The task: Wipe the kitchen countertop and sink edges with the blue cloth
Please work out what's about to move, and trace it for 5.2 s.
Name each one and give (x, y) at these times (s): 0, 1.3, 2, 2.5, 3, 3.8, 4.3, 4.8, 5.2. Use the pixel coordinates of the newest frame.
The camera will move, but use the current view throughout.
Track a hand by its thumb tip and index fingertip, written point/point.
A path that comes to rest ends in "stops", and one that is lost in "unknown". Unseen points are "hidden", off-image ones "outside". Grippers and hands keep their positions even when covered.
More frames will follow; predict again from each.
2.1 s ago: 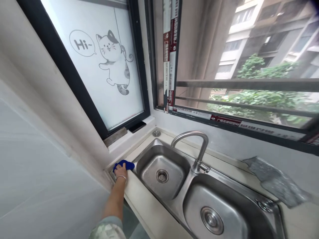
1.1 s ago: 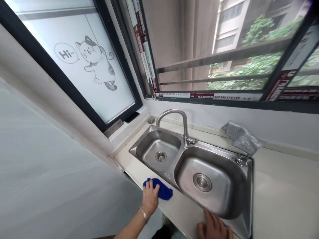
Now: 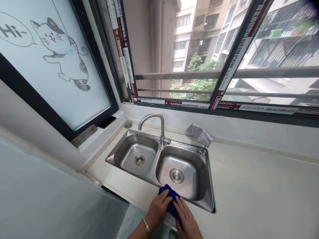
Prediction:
blue cloth: (171, 200) (188, 212) outside (234, 214) (229, 178) (223, 161) (223, 172) (230, 206) (225, 175)
left hand: (167, 205)/(172, 199) (129, 179)/(131, 177) (130, 178)/(131, 177) (130, 179)/(131, 179) stops
right hand: (181, 220)/(175, 205) (177, 216)/(168, 200) (236, 228)/(237, 211) (219, 212)/(208, 202) (215, 176)/(209, 168) (211, 157)/(209, 150) (210, 169)/(206, 166) (216, 205)/(208, 197) (212, 174)/(207, 169)

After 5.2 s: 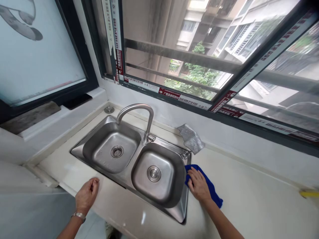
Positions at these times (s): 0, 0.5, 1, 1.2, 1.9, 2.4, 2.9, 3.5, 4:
blue cloth: (203, 184) (202, 168) (201, 183) (199, 195) outside (199, 205) (200, 174) (201, 167) (202, 201)
right hand: (191, 181)/(187, 174) (191, 162)/(189, 155) (188, 176)/(186, 170) (186, 187)/(184, 181) (189, 234)/(194, 218) (185, 197)/(184, 186) (189, 167)/(188, 161) (189, 163)/(188, 157) (188, 196)/(184, 190)

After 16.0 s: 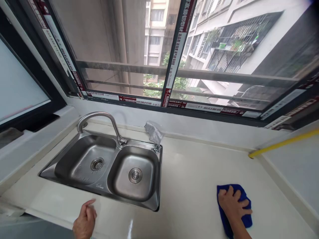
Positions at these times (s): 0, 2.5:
blue cloth: (234, 208) (208, 183)
right hand: (223, 190)/(229, 182) (201, 175)/(204, 167)

